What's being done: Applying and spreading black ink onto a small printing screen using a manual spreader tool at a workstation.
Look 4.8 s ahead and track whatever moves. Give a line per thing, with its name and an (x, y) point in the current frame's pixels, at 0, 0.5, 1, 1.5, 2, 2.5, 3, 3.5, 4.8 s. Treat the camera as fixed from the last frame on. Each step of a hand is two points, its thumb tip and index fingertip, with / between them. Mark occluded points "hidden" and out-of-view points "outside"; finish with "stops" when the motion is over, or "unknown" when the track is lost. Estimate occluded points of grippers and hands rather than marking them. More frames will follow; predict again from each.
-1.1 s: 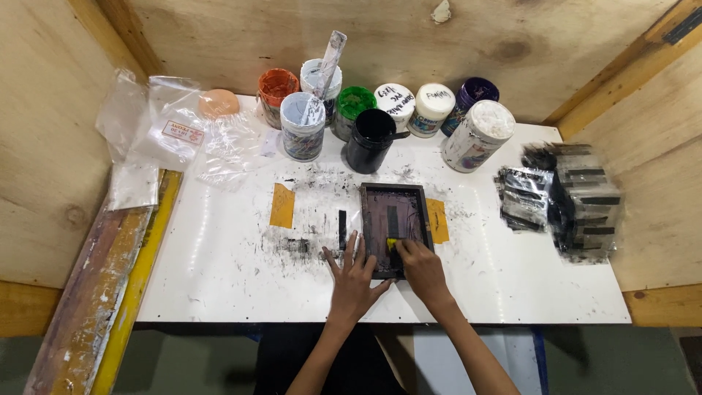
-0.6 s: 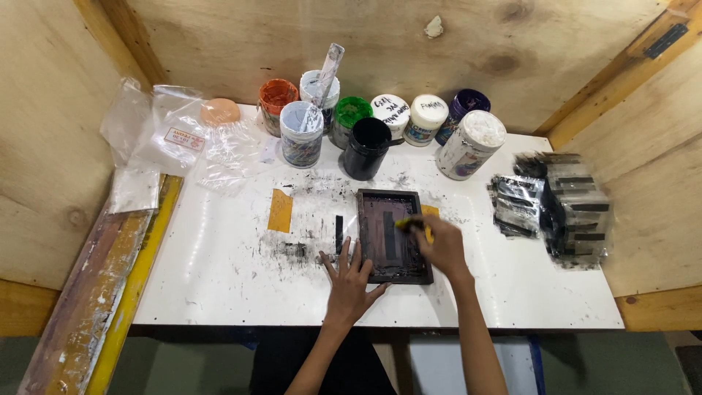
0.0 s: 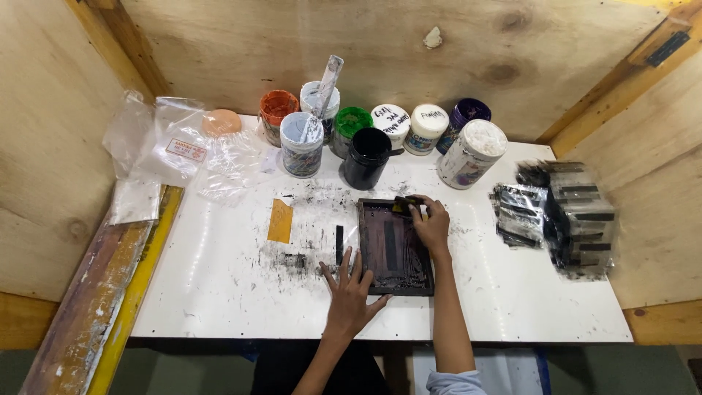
small yellow ink spreader: (401, 206) (403, 206) (402, 206) (402, 206) (402, 206) (409, 202) (394, 196) (355, 205) (222, 222)
small black-framed printing screen: (395, 247) (395, 247) (395, 247) (395, 247) (396, 245) (402, 241) (380, 238) (346, 247) (229, 271)
left hand: (391, 295)/(371, 280) (391, 297)/(376, 268) (366, 280)/(325, 244) (356, 277)/(326, 242) (354, 279)/(337, 252) (356, 281)/(339, 252) (366, 295)/(354, 273) (332, 304)/(327, 288) (239, 334)/(198, 308)
right hand: (412, 206)/(413, 195) (413, 211)/(415, 191) (415, 221)/(413, 201) (418, 222)/(415, 202) (418, 220)/(415, 200) (424, 219)/(424, 202) (409, 214)/(408, 196) (407, 210)/(411, 191) (400, 222)/(397, 217)

